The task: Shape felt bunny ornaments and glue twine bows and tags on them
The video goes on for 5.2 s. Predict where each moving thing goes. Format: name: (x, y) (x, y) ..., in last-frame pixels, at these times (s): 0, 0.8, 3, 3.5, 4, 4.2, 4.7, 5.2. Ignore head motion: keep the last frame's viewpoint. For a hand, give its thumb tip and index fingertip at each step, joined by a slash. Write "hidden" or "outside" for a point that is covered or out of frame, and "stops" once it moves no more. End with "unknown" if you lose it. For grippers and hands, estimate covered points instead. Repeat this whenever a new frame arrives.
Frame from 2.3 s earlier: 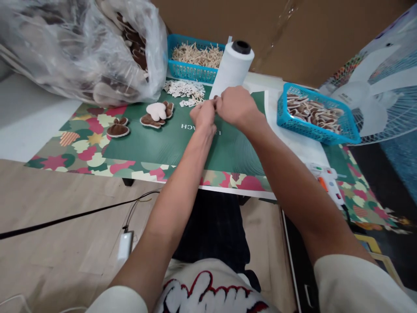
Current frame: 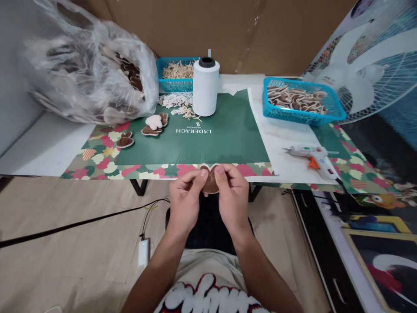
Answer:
brown and white felt bunny: (210, 178) (204, 180) (108, 142) (101, 141) stops
left hand: (210, 171)/(212, 181) (208, 182)/(207, 177) (127, 148)/(127, 140) (145, 136)/(144, 124) (152, 128)/(157, 124) (156, 126)/(158, 124) (156, 127)/(158, 125) (198, 96)/(199, 99)
right hand: (216, 166)/(212, 174) (210, 175)/(206, 173) unknown

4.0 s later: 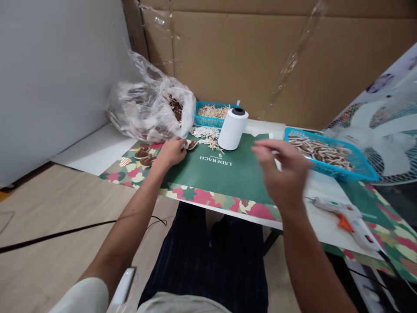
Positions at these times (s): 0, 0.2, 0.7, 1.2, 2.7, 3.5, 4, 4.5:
brown and white felt bunny: (185, 143) (185, 143) (185, 143) (185, 143) (185, 143) (185, 143) (185, 143) (194, 145)
white thread strand: hidden hidden hidden hidden (242, 179) (228, 192) (240, 189) (259, 186)
left hand: (184, 150)/(188, 147) (188, 149)/(189, 147) (187, 150)/(189, 148) (229, 131)/(228, 134) unknown

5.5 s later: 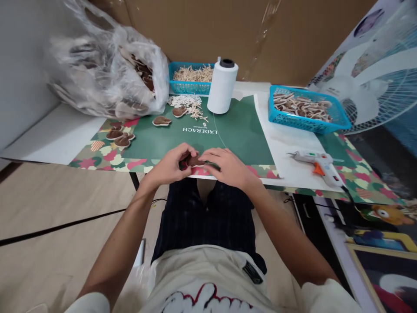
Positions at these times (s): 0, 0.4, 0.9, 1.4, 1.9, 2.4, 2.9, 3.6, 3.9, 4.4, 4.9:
brown and white felt bunny: (192, 161) (192, 159) (194, 157) (195, 158) (196, 159) (200, 160) (221, 167) (230, 173) (224, 177) (220, 179) (223, 174)
white thread strand: (219, 136) (219, 136) (219, 136) (219, 136) (219, 136) (219, 136) (231, 144) (229, 158) (226, 160) (220, 157) (223, 149)
right hand: (205, 165)/(198, 162) (206, 166)/(199, 164) (206, 167)/(200, 164) (206, 167)/(199, 163) (245, 171)/(245, 162) (250, 184)/(242, 189) (254, 209)/(247, 212) (239, 211)/(234, 213) (239, 214)/(236, 225) (226, 146)/(223, 157) (236, 169)/(236, 171)

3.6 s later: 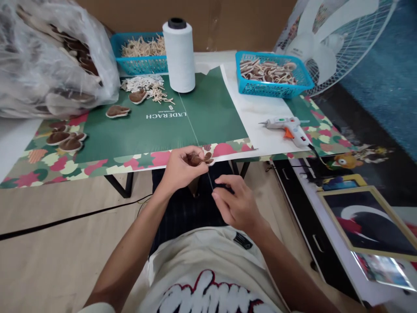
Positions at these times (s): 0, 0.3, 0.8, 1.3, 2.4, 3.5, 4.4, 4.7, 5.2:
brown and white felt bunny: (199, 158) (194, 163) (191, 166) (193, 160) (190, 152) (194, 148) stops
white thread strand: (197, 142) (190, 144) (186, 144) (190, 134) (187, 131) stops
left hand: (206, 167)/(203, 162) (202, 171)/(198, 165) (199, 175)/(199, 170) (198, 168)/(196, 161) (196, 159)/(193, 153) (200, 152)/(195, 147) (200, 153)/(196, 146) (201, 150)/(197, 145) (203, 152)/(199, 148)
right hand: (218, 194)/(213, 197) (212, 198)/(211, 210) (181, 128)/(185, 141) (208, 153)/(209, 155) (199, 143)/(200, 149) (204, 145)/(205, 150) (201, 140)/(200, 146) (202, 155)/(203, 161) (204, 143)/(204, 149)

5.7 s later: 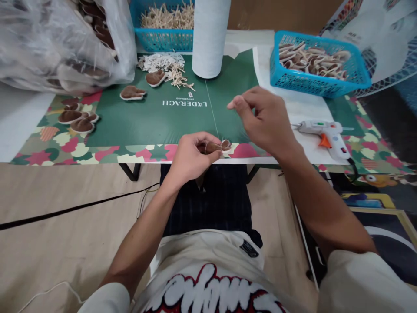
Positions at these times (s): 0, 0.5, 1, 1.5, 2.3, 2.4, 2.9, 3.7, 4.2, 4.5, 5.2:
brown and white felt bunny: (216, 147) (199, 128) (202, 115) (196, 115) (209, 176) (210, 178) (205, 164) (220, 168) (224, 167) (225, 171) (219, 175)
white thread strand: (214, 120) (206, 98) (203, 89) (203, 95) (201, 111) stops
left hand: (224, 154)/(221, 148) (206, 130)/(199, 127) (204, 106)/(201, 110) (200, 108)/(187, 115) (222, 183)/(202, 165) (221, 186)/(203, 165) (218, 169)/(199, 162) (226, 166)/(211, 167) (230, 172)/(217, 168) (229, 171)/(225, 161) (219, 167)/(216, 168)
right hand: (227, 103)/(227, 118) (192, 92)/(198, 102) (194, 101)/(215, 109) (246, 81)/(250, 57) (207, 165)/(214, 171) (206, 169)/(215, 175) (204, 158)/(206, 163) (233, 169)/(225, 164) (231, 170)/(228, 169) (231, 165)/(223, 171) (226, 161)/(218, 174)

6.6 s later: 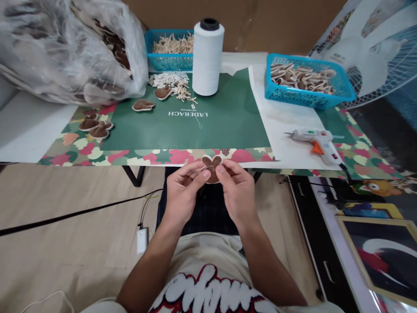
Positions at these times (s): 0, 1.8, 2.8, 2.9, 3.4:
brown and white felt bunny: (212, 170) (109, 134) (134, 156) (135, 158) (141, 153)
left hand: (213, 172)/(208, 162) (30, 155)/(46, 158) (126, 155)/(134, 153) (135, 156)/(139, 155) (132, 151)/(139, 149)
right hand: (216, 166)/(215, 163) (102, 131)/(115, 130) (135, 144)/(137, 152) (136, 148)/(140, 153) (158, 144)/(158, 144)

